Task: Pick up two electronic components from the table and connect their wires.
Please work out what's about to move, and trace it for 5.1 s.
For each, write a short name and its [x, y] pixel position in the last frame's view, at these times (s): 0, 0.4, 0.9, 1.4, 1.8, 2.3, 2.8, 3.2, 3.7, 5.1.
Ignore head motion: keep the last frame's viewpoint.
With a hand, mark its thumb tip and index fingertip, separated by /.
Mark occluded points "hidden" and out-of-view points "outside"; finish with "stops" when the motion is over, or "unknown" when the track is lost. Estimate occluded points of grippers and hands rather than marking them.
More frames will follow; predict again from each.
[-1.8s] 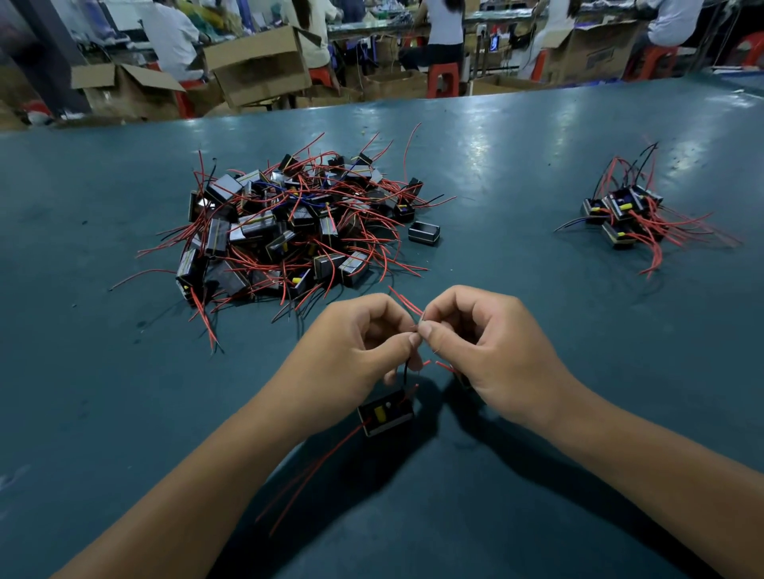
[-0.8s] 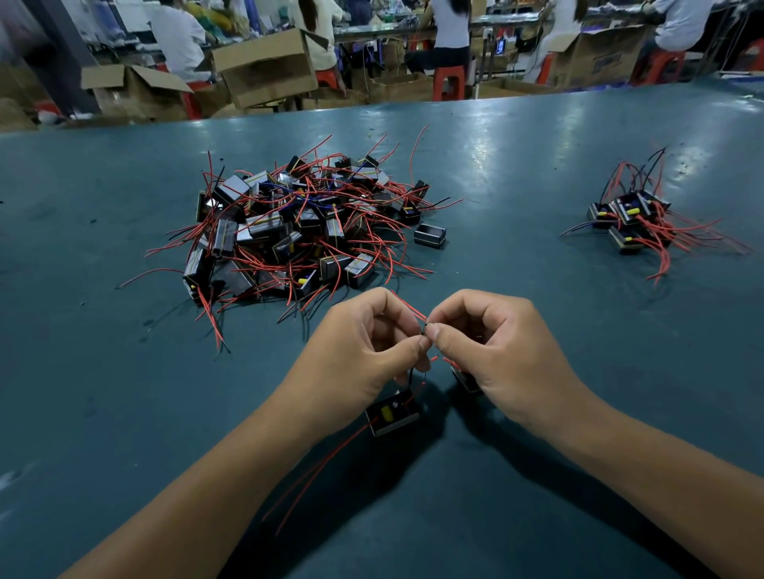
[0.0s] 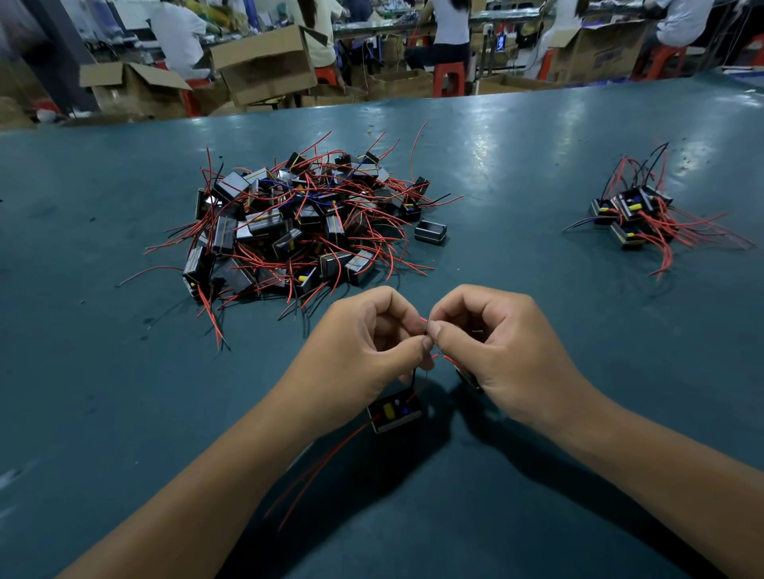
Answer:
black component with yellow part and red wires: [395, 411] [397, 415] [401, 423] [397, 416] [395, 410] [394, 407] [395, 405] [396, 405] [399, 405] [418, 431]
black component with yellow part and red wires: [469, 376] [471, 383] [471, 389] [473, 388] [468, 384] [465, 380] [466, 380] [463, 379] [466, 375] [468, 394]
left hand: [429, 343]/[418, 336] [418, 330]/[427, 315] [410, 332]/[422, 320] [440, 358]/[421, 331] [429, 338]/[414, 327] [422, 331]/[418, 337] [422, 328]/[415, 336] [427, 336]/[421, 340] [423, 334]/[426, 338] [417, 332]/[406, 335]
right hand: [427, 326]/[434, 339] [425, 338]/[429, 345] [426, 349]/[433, 359] [426, 328]/[433, 338] [427, 318]/[431, 333] [436, 316]/[429, 325] [426, 318]/[432, 326] [424, 319]/[430, 326] [426, 323]/[432, 333] [421, 354]/[427, 358]

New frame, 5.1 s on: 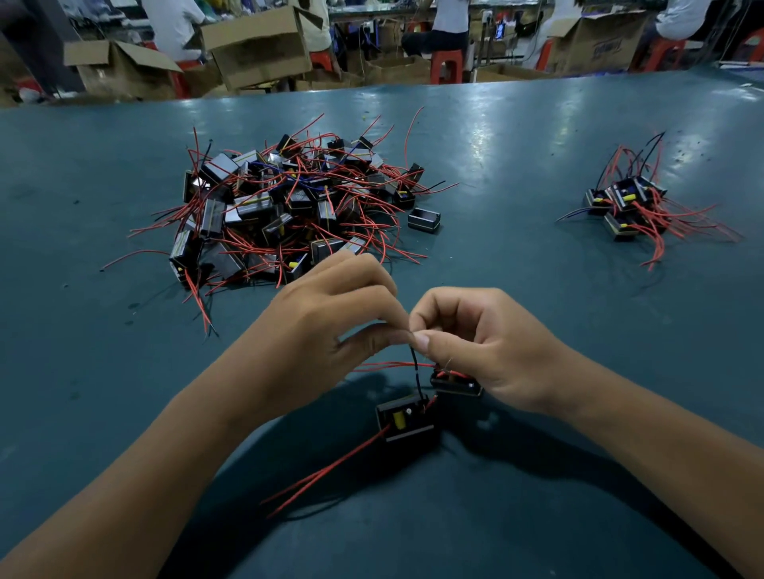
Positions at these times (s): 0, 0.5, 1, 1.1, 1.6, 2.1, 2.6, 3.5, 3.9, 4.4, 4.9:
black component with yellow part and red wires: [406, 419] [402, 413] [403, 411] [406, 411] [411, 423] [409, 419] [408, 415] [408, 399] [410, 395] [408, 397] [372, 380]
black component with yellow part and red wires: [456, 382] [453, 368] [461, 371] [462, 374] [459, 384] hidden hidden [453, 351] [457, 353] [461, 355] [465, 357]
left hand: [406, 320]/[395, 323] [412, 318]/[401, 341] [387, 309]/[408, 291] [395, 312]/[411, 296] [403, 323]/[398, 324] [414, 321]/[403, 335] [410, 321]/[403, 343] [404, 313]/[425, 302] [403, 306]/[427, 286] [411, 314]/[423, 292] [408, 312]/[408, 316]
right hand: [410, 342]/[416, 346] [414, 331]/[422, 339] [422, 321]/[427, 329] [424, 325]/[426, 331] [412, 343]/[417, 349] [411, 335]/[422, 340] [412, 337]/[417, 340] [427, 312]/[436, 319] [427, 305]/[440, 315] [424, 305]/[434, 315] [421, 305]/[430, 316]

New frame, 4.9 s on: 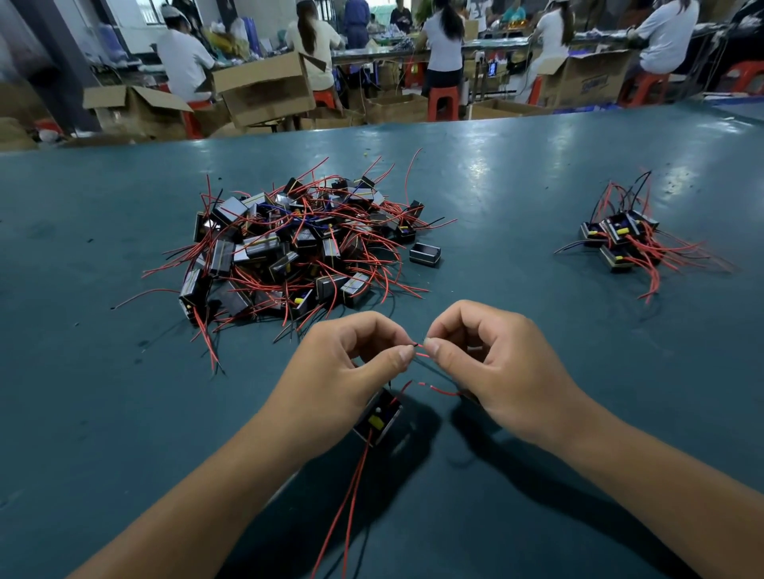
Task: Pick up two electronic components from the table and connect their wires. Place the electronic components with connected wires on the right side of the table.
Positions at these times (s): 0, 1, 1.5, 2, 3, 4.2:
black component with yellow part and red wires: [378, 418] [384, 418] [370, 420] [363, 406] [397, 393] [603, 208]
black component with yellow part and red wires: [469, 394] [463, 418] [462, 416] [462, 413] [432, 381] hidden
left hand: [412, 350]/[412, 353] [415, 385]/[414, 379] [396, 370]/[386, 376] [384, 419]/[367, 378] [425, 398]/[399, 338] [359, 326]/[370, 321]
right hand: [425, 342]/[434, 354] [429, 392]/[440, 373] [431, 368]/[453, 378] [449, 423]/[452, 355] [402, 377]/[444, 364] [602, 226]/[634, 198]

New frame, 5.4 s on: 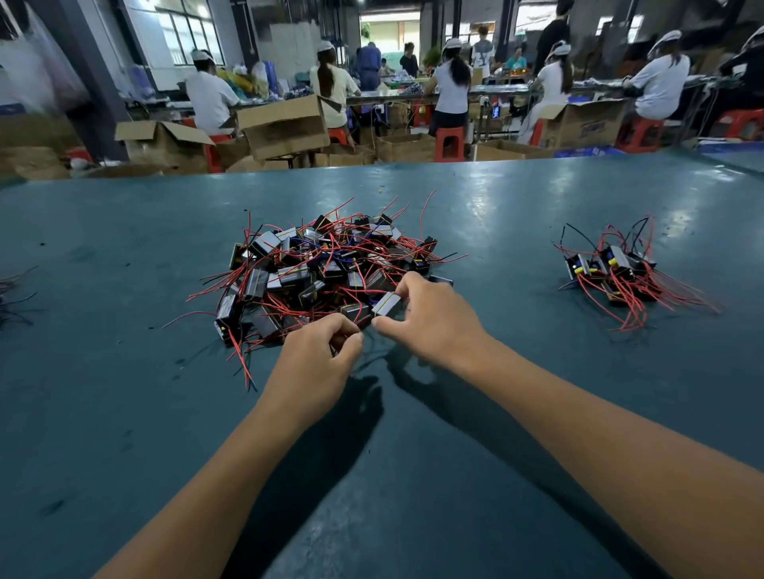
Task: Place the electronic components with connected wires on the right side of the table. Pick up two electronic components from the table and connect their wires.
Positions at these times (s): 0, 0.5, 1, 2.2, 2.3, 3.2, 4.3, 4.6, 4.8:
black component with blue wire: [387, 307] [431, 355] [412, 364] [408, 380] [408, 377] [398, 372] [388, 405] stops
left hand: [358, 331]/[361, 346] [364, 333]/[364, 353] [400, 364]/[408, 340] [393, 362]/[399, 363] [386, 353]/[397, 358] [401, 389]/[397, 357] [238, 294]/[251, 282] [230, 310]/[223, 304] [230, 310]/[224, 303]
right hand: [373, 315]/[398, 299] [421, 381]/[439, 347] [417, 383]/[406, 349] [419, 391]/[394, 365] [419, 388]/[394, 364] [441, 351]/[418, 365] [429, 376]/[446, 396] [428, 383]/[444, 398] [428, 383]/[444, 399]

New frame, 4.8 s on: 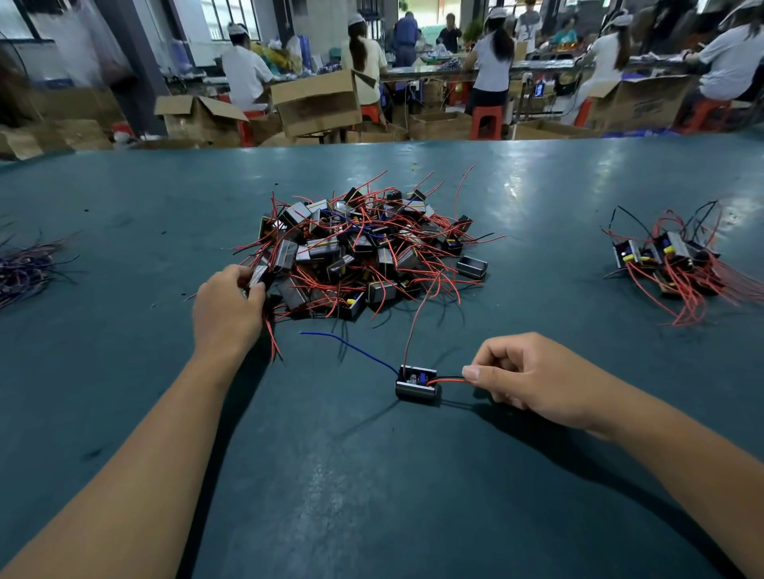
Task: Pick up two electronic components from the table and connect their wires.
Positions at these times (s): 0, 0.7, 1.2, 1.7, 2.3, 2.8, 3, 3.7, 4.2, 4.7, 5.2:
black component with blue wire: [417, 384] [417, 383] [417, 383] [419, 384] [453, 366] [453, 366] [453, 366] [453, 366] [453, 366] [429, 367] [406, 371]
black component with yellow part and red wires: [257, 277] [332, 240] [337, 244] [358, 240] [431, 308] [452, 354] [459, 362] [530, 330] [586, 321] [556, 349] [541, 355]
left hand: [259, 281]/[253, 274] [326, 240]/[337, 230] [336, 248]/[341, 238] [353, 248]/[346, 230] [432, 305]/[420, 290] [456, 335]/[444, 323] [455, 348]/[455, 340] [434, 315]/[441, 313] [542, 427]/[564, 414] [435, 358]/[438, 347] [407, 369]/[419, 363]
right hand: [459, 366]/[475, 383] [463, 352]/[478, 383] [464, 355]/[478, 384] [468, 345]/[480, 374] [504, 297]/[508, 298] [452, 360]/[443, 290] [444, 367]/[432, 307] [476, 347]/[527, 329] [535, 330]/[582, 320] [521, 363]/[544, 344] [508, 365]/[530, 348]

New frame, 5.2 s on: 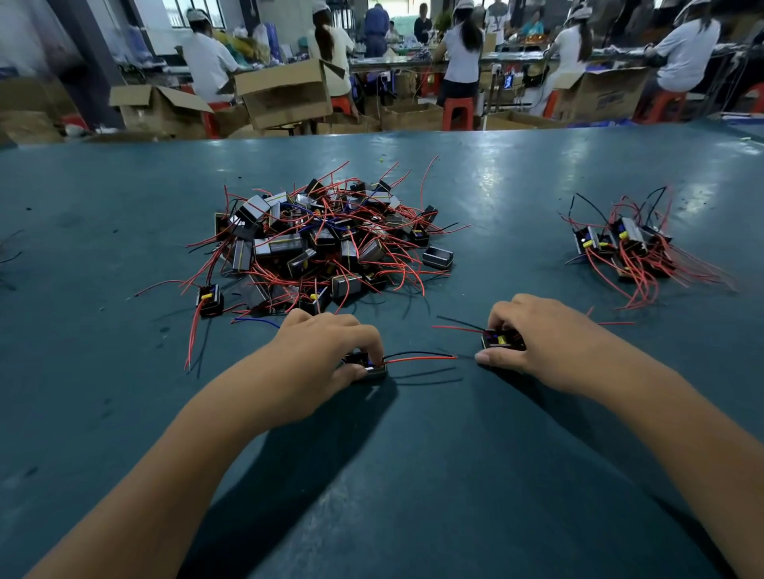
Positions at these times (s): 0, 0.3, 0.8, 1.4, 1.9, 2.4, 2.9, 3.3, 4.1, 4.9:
black component with blue wire: [368, 365] [362, 368] [352, 374] [351, 373] [350, 374] [375, 371] [375, 371] [356, 365] [383, 362] [376, 384]
left hand: [370, 364]/[382, 357] [367, 365]/[377, 360] [356, 373]/[364, 367] [352, 372]/[366, 366] [354, 377]/[378, 369] [405, 375]/[405, 378] [408, 375]/[406, 380] [397, 368]/[395, 371] [415, 366]/[412, 369] [415, 360]/[416, 375]
right hand: [470, 354]/[492, 336] [470, 349]/[487, 328] [513, 309]/[485, 324] [493, 325]/[462, 336] [432, 391]/[425, 374] [435, 379]/[443, 375] [447, 381]/[453, 377] [461, 366]/[459, 354] [436, 358]/[438, 362] [429, 338]/[434, 354]

